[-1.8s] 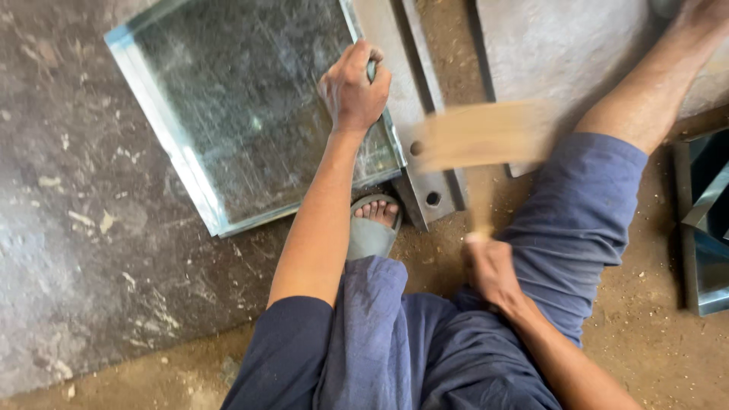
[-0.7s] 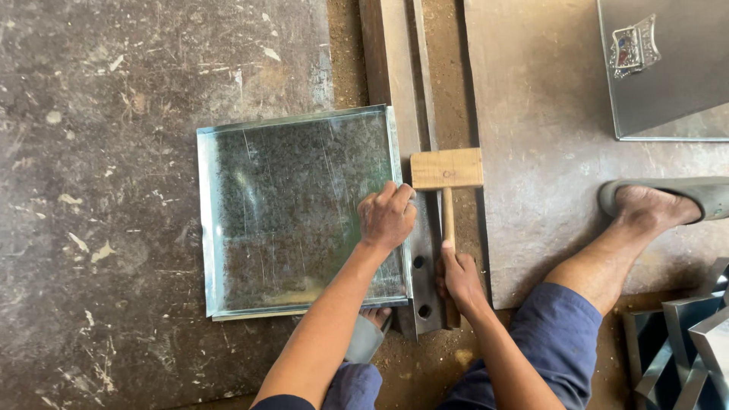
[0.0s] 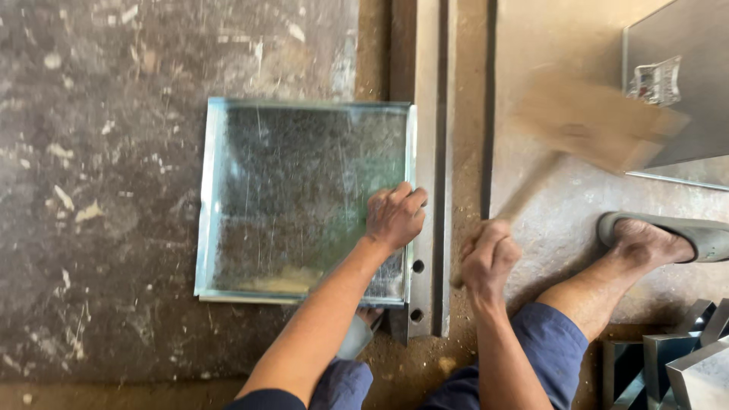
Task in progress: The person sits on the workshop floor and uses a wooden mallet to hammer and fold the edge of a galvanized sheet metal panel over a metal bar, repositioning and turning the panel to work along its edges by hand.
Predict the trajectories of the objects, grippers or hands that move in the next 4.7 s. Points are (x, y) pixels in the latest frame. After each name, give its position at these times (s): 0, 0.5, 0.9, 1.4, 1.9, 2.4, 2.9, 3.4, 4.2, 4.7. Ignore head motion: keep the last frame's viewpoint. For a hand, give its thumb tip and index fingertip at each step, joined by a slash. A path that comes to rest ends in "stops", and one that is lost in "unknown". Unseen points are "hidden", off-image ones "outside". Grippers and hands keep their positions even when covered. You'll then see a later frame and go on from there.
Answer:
wooden mallet: (583, 134) (455, 125) (498, 127) (638, 181) (471, 209) (586, 316) (500, 297) (474, 299) (565, 270) (504, 216)
left hand: (416, 206)/(420, 200) (416, 207)/(418, 201) (414, 207)/(416, 203) (396, 191)/(394, 176) (388, 192)/(378, 159) (385, 193)/(378, 162) (382, 196)/(376, 164) (385, 194)/(378, 162) stops
right hand: (484, 219)/(463, 239) (464, 208)/(455, 231) (467, 203)/(457, 219) (509, 250)/(482, 260) (456, 293)/(442, 318) (484, 358)/(461, 363) (464, 373)/(442, 381) (463, 382)/(445, 404) (488, 321)/(465, 330) (477, 290)/(458, 309)

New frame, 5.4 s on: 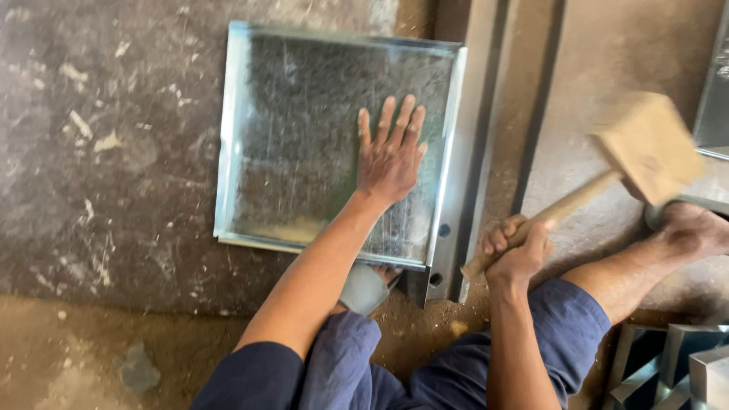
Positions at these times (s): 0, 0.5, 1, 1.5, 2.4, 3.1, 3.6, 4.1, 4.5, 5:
wooden mallet: (636, 162) (544, 108) (580, 167) (563, 196) (563, 196) (563, 196) (563, 196) (562, 201) (553, 211) (481, 253)
galvanized sheet metal panel with folded edges: (338, 148) (336, 149) (335, 151) (399, 137) (402, 115) (355, 125) (379, 125) (278, 150) (285, 142) (282, 138)
left hand: (422, 146)/(419, 106) (420, 146)/(417, 105) (432, 141)/(420, 107) (461, 194)/(488, 147) (337, 218)/(343, 219) (375, 285)/(380, 269) (433, 260)/(435, 246) (417, 246)/(417, 248) (418, 243)/(416, 247) (414, 244)/(410, 244)
right hand: (519, 219)/(504, 231) (506, 189)/(491, 203) (540, 211)/(514, 227) (504, 272)/(511, 266) (473, 183)/(478, 213) (446, 195)/(445, 220) (444, 172)/(446, 196) (500, 236)/(518, 240) (508, 266)/(496, 287) (457, 340)/(442, 354)

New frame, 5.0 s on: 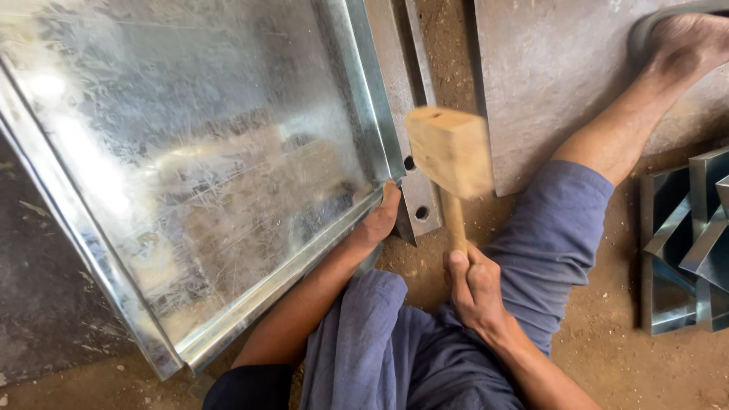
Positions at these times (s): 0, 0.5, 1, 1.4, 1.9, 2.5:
wooden mallet: (449, 167) (605, 180) (497, 166) (430, 158) (564, 159) (431, 38)
galvanized sheet metal panel with folded edges: (211, 137) (210, 129) (205, 124) (200, 116) (198, 125) (234, 100)
right hand: (458, 259)/(450, 277) (483, 254)/(466, 266) (457, 235)/(450, 244) (456, 233)/(449, 251) (479, 235)/(465, 253) (385, 146)/(392, 156)

